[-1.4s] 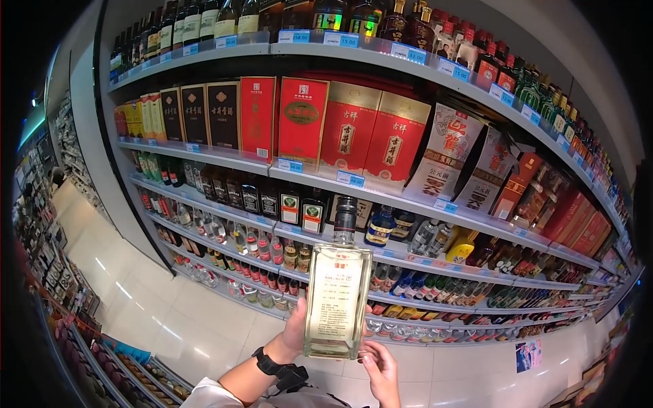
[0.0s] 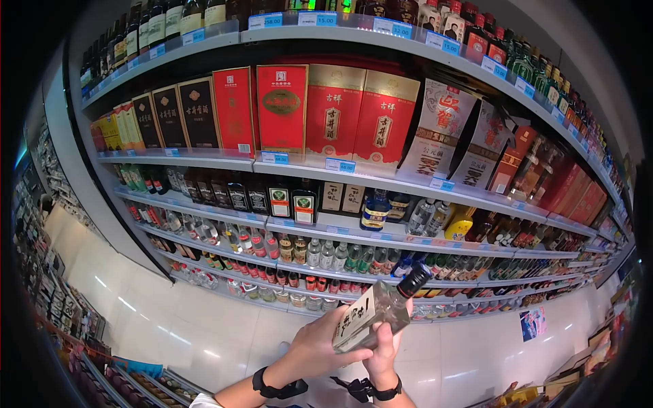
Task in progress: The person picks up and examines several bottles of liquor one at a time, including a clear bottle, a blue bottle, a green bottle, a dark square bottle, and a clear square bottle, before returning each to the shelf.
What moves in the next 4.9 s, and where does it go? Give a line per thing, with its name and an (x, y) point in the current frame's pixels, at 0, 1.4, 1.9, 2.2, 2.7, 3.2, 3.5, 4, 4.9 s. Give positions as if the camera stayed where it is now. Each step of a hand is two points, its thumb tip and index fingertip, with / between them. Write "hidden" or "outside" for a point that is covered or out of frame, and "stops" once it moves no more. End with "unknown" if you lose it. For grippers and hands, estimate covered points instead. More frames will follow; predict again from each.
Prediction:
clear square liquor bottle with black cap: (375, 312) (333, 282) (309, 259) (308, 270) (312, 250) (346, 223) (345, 220) (332, 220) (333, 213)
left hand: (362, 350)/(351, 308) (295, 304)/(294, 302) (274, 273)/(263, 253) (267, 271)/(275, 249) (288, 255)/(290, 230) (281, 248)/(285, 242) (283, 245)/(285, 239) (282, 250)/(281, 243) (275, 263)/(274, 254)
right hand: (383, 329)/(399, 291) (381, 251)/(353, 224) (344, 231)/(322, 208) (329, 237)/(319, 236) (315, 241)/(332, 226) (340, 218)/(362, 209) (336, 213)/(356, 203) (324, 205)/(338, 205) (322, 203)/(344, 193)

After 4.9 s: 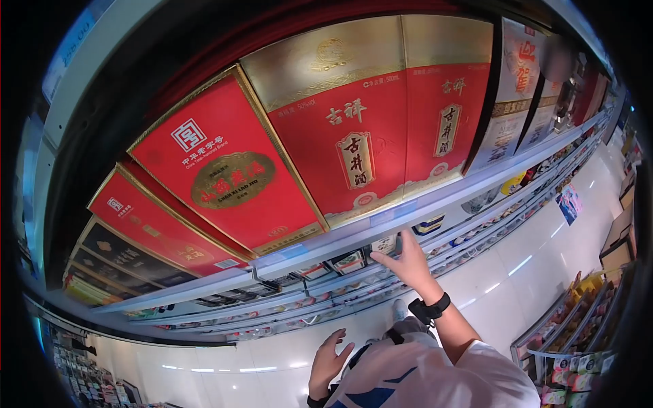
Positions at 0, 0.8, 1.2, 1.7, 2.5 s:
left hand: (355, 344)/(344, 329) (390, 353)/(386, 337) (443, 312)/(439, 301) (480, 287)/(475, 277) (456, 206)/(427, 199)
right hand: (376, 256)/(393, 223) (446, 308)/(448, 296) (463, 288)/(460, 277) (483, 283)/(476, 272) (505, 263)/(499, 250)

